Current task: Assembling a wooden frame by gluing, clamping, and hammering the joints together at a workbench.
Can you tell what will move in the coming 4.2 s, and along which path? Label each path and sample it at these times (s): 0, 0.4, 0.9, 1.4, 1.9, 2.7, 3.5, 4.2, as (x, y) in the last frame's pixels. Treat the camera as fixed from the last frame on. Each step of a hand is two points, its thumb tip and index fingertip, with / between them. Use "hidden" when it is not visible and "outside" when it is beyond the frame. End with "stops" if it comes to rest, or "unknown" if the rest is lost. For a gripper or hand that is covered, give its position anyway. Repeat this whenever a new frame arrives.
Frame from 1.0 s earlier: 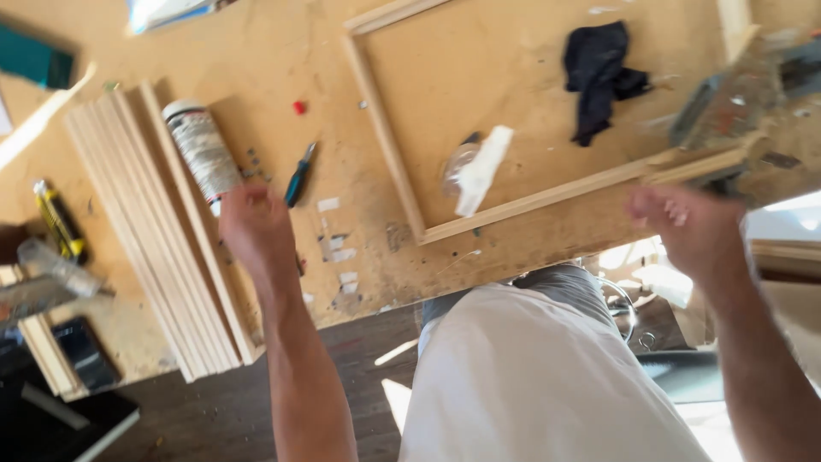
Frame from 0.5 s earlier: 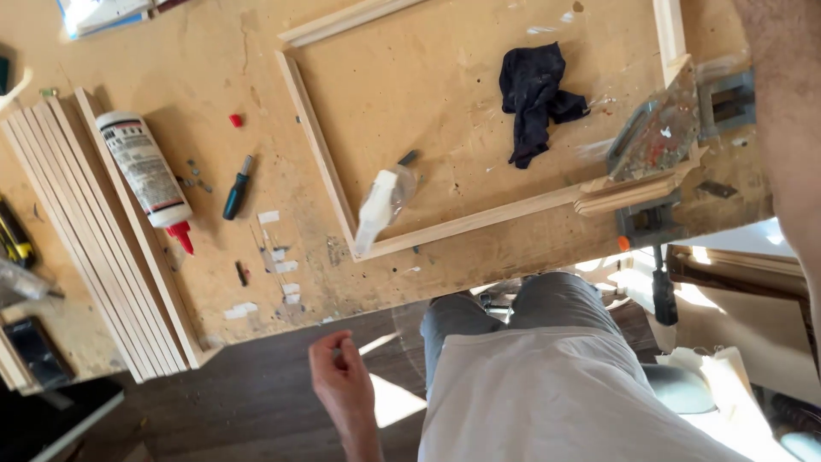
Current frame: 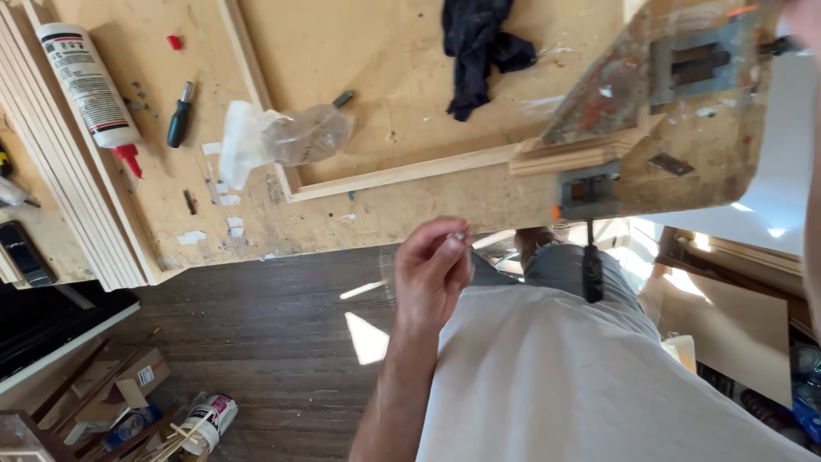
wooden-handled hammer: hidden (806, 161) (729, 180) (729, 195) (759, 205) (753, 197) (691, 180) (766, 194)
small metal nail: (459, 236) (580, 233) hidden hidden hidden hidden hidden hidden
left hand: (457, 240)/(462, 224) (577, 233)/(578, 223) (661, 263)/(686, 257) (658, 275)/(670, 276) (624, 131)/(625, 148) (621, 129)/(625, 148) (623, 128)/(623, 147) (599, 134)/(604, 52)
right hand: (732, 22)/(724, 42) (695, 222)/(676, 217) (650, 256)/(636, 246) (653, 269)/(643, 267) (707, 256)/(697, 246) (739, 254)/(749, 220) (687, 239)/(707, 195) (741, 262)/(759, 230)

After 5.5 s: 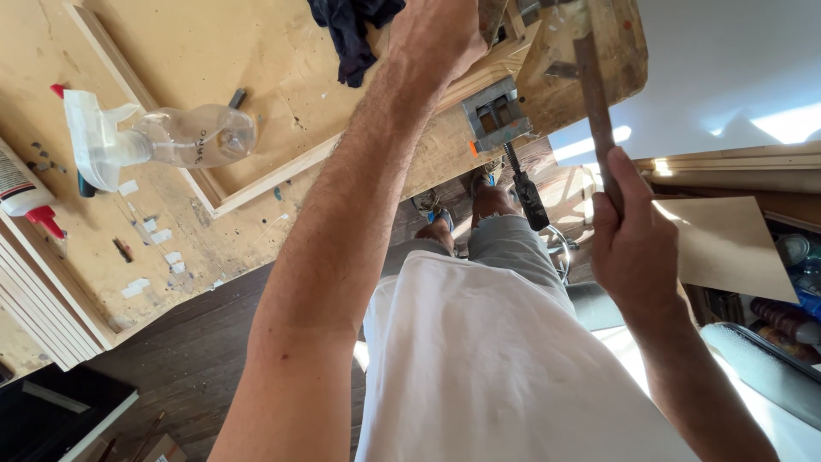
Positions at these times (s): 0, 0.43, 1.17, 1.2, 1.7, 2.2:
wooden-handled hammer: (594, 96) (571, 99) (605, 110) (614, 111) outside outside
left hand: (461, 39)/(471, 13) (456, 42)/outside (465, 45)/outside (466, 44)/outside (470, 37)/outside (513, 207)/(498, 197)
right hand: (601, 195)/(616, 152) (592, 195)/(600, 155) (604, 207)/(622, 174) (609, 210)/(629, 177) outside outside

